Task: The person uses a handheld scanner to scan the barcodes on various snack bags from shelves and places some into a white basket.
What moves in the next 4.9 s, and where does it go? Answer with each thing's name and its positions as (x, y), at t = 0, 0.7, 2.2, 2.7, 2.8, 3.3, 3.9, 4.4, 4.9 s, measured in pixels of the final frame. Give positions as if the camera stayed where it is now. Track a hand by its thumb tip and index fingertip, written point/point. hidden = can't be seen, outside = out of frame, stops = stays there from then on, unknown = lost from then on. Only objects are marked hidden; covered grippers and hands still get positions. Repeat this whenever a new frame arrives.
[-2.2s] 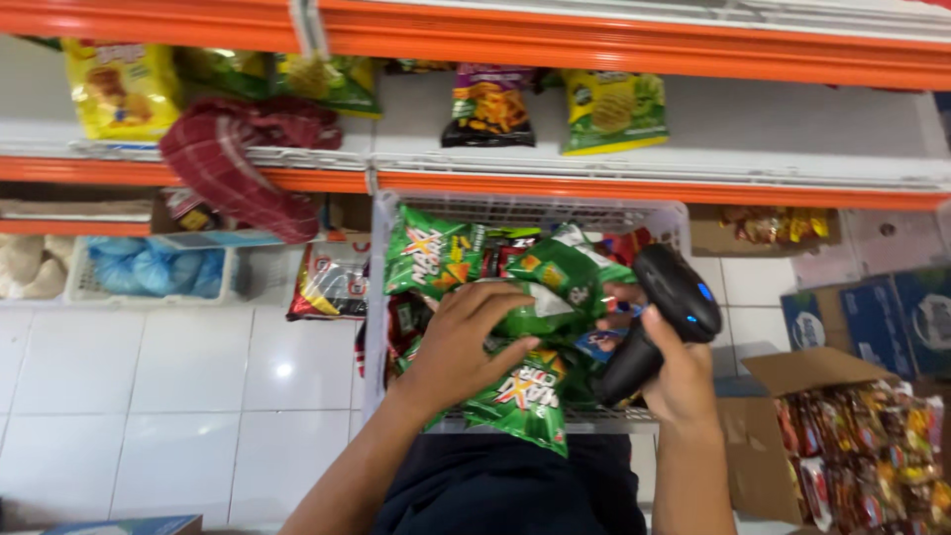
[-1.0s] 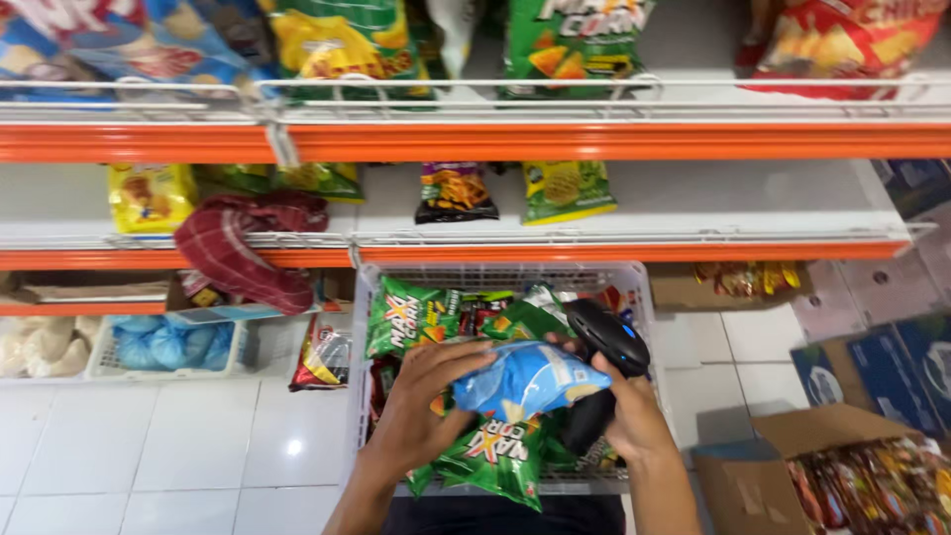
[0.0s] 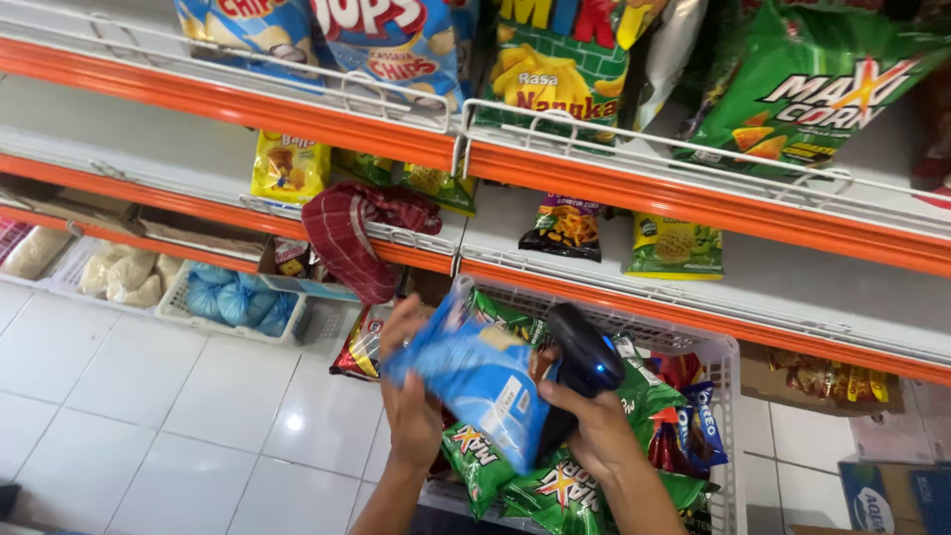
black handheld barcode scanner: (582, 357) (566, 344) (555, 353) (547, 297) (553, 281) (497, 171) (480, 119) (483, 41) (443, 72)
blue Oops cassava chips bag: (473, 379) (454, 327) (415, 316) (451, 302) (449, 279) (395, 115) (353, 59) outside outside
left hand: (412, 371)/(422, 325) (481, 395)/(447, 327) (435, 370)/(405, 316) (433, 368)/(388, 305) (426, 349)/(371, 281) (364, 168)/(321, 109) (351, 152)/(296, 61) (354, 16)/outside (349, 16)/outside
right hand: (542, 392)/(546, 358) (527, 365)/(535, 340) (515, 386)/(516, 363) (486, 333)/(501, 292) (486, 313)/(501, 274) (456, 212)/(466, 188) (445, 167)/(441, 121) (436, 82)/(447, 53) (407, 115)/(427, 103)

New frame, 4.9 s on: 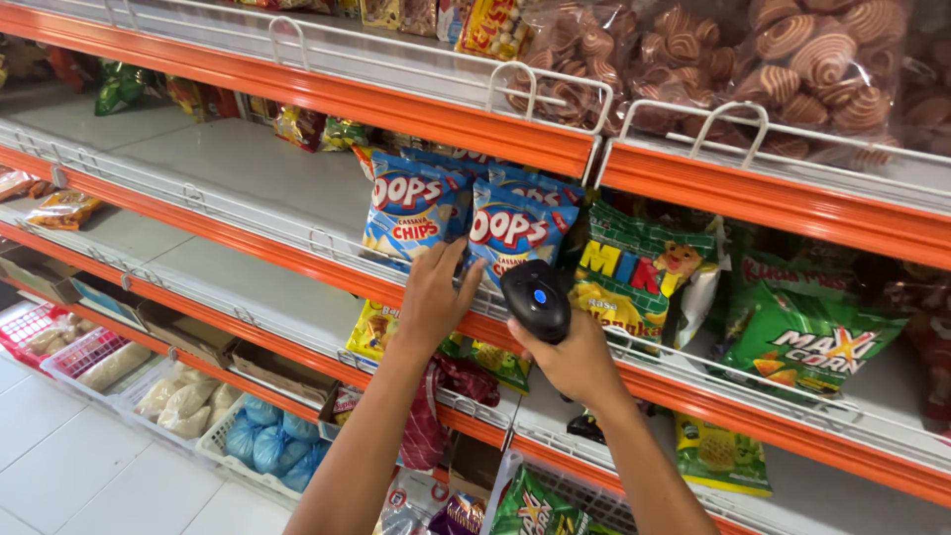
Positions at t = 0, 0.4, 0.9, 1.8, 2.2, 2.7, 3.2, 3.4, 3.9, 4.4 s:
black handheld barcode scanner: (536, 302) (574, 414) outside outside outside outside outside outside outside outside
green Maxi Corn bag: hidden hidden outside outside outside outside outside (610, 524) (611, 502) (608, 505)
left hand: (483, 263)/(469, 238) (487, 392)/(482, 372) outside outside outside outside/(541, 506) outside/(568, 524) outside outside/(618, 520) outside/(612, 523)
right hand: (510, 326)/(521, 318) (541, 443)/(556, 398) outside outside outside outside outside outside outside outside

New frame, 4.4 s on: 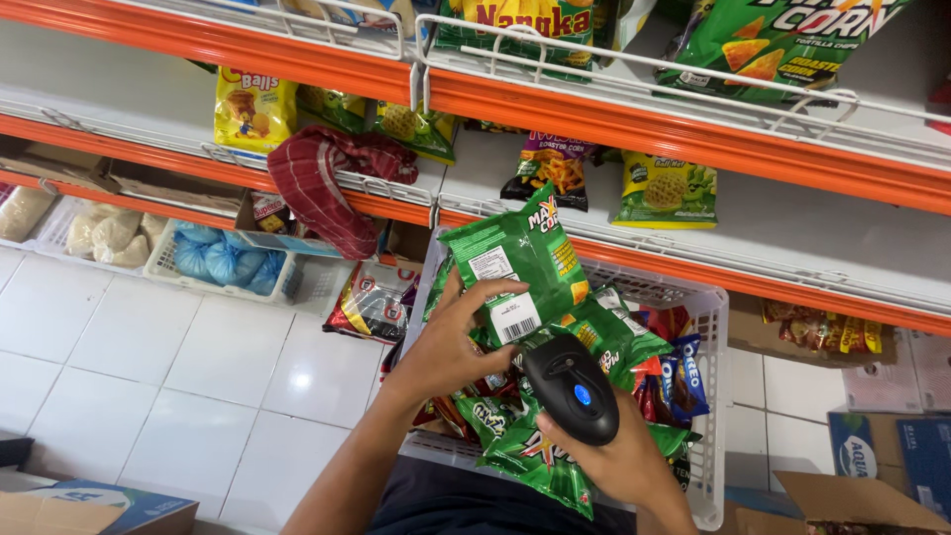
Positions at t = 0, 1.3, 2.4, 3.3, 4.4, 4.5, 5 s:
black handheld barcode scanner: (571, 388) (693, 321) (891, 93) (706, 313) (713, 371) (731, 374) (728, 379)
green Maxi Corn bag: (517, 267) (605, 301) outside outside stops
green Zakzaku snack bag: (537, 352) (537, 352) (537, 352) (537, 352) (593, 347) (610, 329) (606, 316)
left hand: (512, 352)/(523, 284) (574, 327)/(577, 250) (749, 11)/outside (632, 287)/(638, 244) (589, 349)/(575, 285) (610, 367)/(593, 293) (611, 380)/(624, 314)
right hand: (540, 426)/(552, 409) (632, 331)/(657, 298) (811, 114)/(825, 105) (675, 332)/(702, 295) (662, 375)/(677, 357) (670, 371)/(693, 360) (682, 376)/(694, 366)

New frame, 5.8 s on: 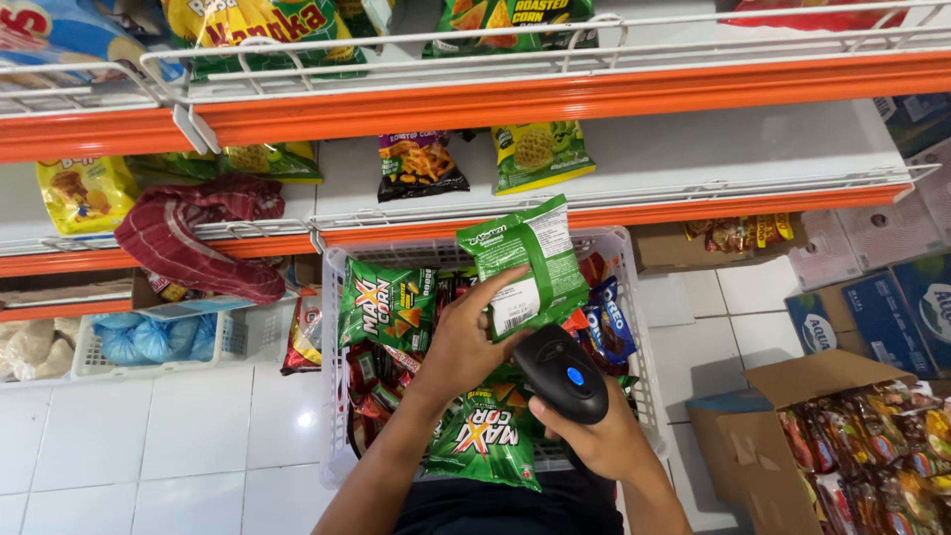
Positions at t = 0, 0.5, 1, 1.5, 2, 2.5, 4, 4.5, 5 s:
black handheld barcode scanner: (562, 374) (672, 293) (750, 229) outside outside (707, 179) (603, 329) (539, 341) (545, 337)
green Zakzaku snack bag: (528, 267) (582, 282) (639, 165) outside outside (673, 31) stops
green Maxi Corn bag: (530, 319) (530, 319) (530, 319) (530, 319) (530, 319) (530, 319) (518, 330) (510, 317) (505, 326)
left hand: (531, 336)/(524, 267) (547, 316)/(556, 292) (615, 234)/(590, 153) (584, 109)/(592, 37) (587, 104)/(597, 26) (542, 184)/(552, 134) (503, 322)/(490, 287) (480, 307)/(492, 297) (473, 302)/(471, 306)
right hand: (535, 408)/(540, 396) (636, 305)/(642, 262) (680, 247)/(691, 185) (724, 20)/outside (689, 26)/outside (642, 191)/(674, 163) (562, 338)/(579, 321) (522, 369)/(544, 330) (550, 364)/(558, 323)

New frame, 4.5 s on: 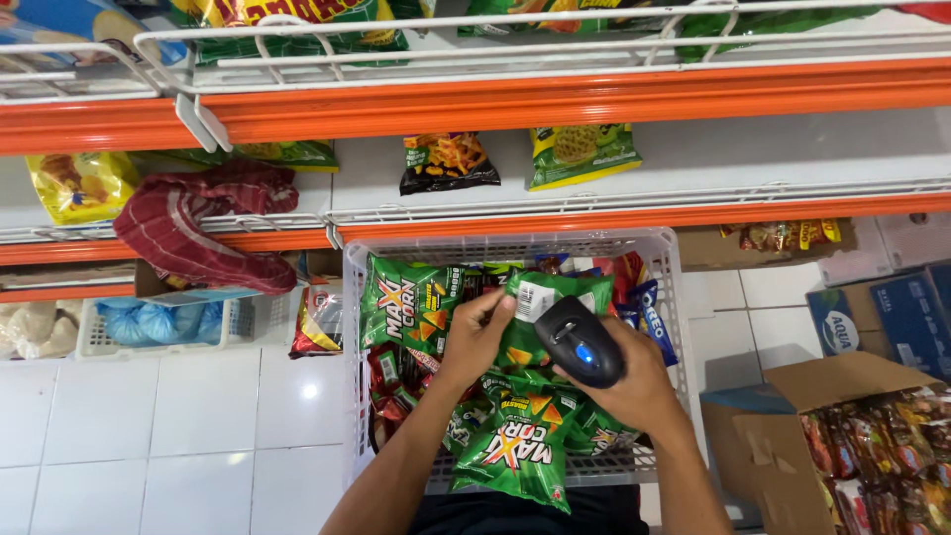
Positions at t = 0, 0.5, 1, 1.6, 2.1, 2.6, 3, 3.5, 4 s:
black handheld barcode scanner: (580, 342) (588, 338) (582, 332) (635, 314) (739, 294) (894, 162) (943, 20) (901, 4) outside
green Maxi Corn bag: (547, 315) (544, 324) (540, 321) (567, 285) (647, 289) (764, 8) outside outside outside
left hand: (513, 303)/(525, 292) (506, 297)/(504, 301) (503, 298)/(499, 305) (540, 334)/(535, 346) (625, 317)/(593, 234) (749, 82)/(709, 22) outside outside outside
right hand: (562, 370)/(585, 330) (594, 367)/(602, 324) (593, 352)/(599, 318) (613, 324)/(610, 297) (671, 313)/(689, 266) (809, 170)/(867, 95) (837, 54)/(877, 7) (819, 42)/outside (821, 28)/outside

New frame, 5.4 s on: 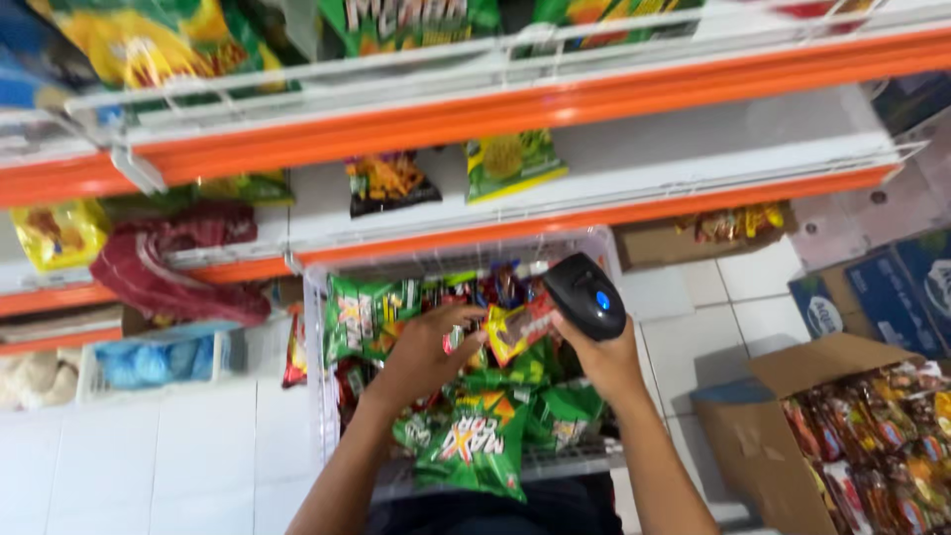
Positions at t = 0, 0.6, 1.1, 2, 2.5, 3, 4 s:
black handheld barcode scanner: (585, 296) (563, 345) (557, 297) (545, 294) (474, 359) (508, 328) (522, 296)
green Maxi Corn bag: (475, 441) (465, 410) (477, 301) (432, 271) (415, 271) (416, 277) (455, 289)
left hand: (483, 337)/(481, 312) (477, 397)/(481, 356) (451, 343)/(449, 292) (457, 339)/(432, 284) (451, 336)/(418, 281) (423, 316)/(413, 288) (452, 341)/(433, 289)
right hand: (556, 322)/(562, 302) (537, 381)/(543, 339) (516, 318)/(533, 300) (511, 307)/(530, 286) (455, 387)/(459, 352) (482, 358)/(488, 334) (496, 324)/(507, 286)

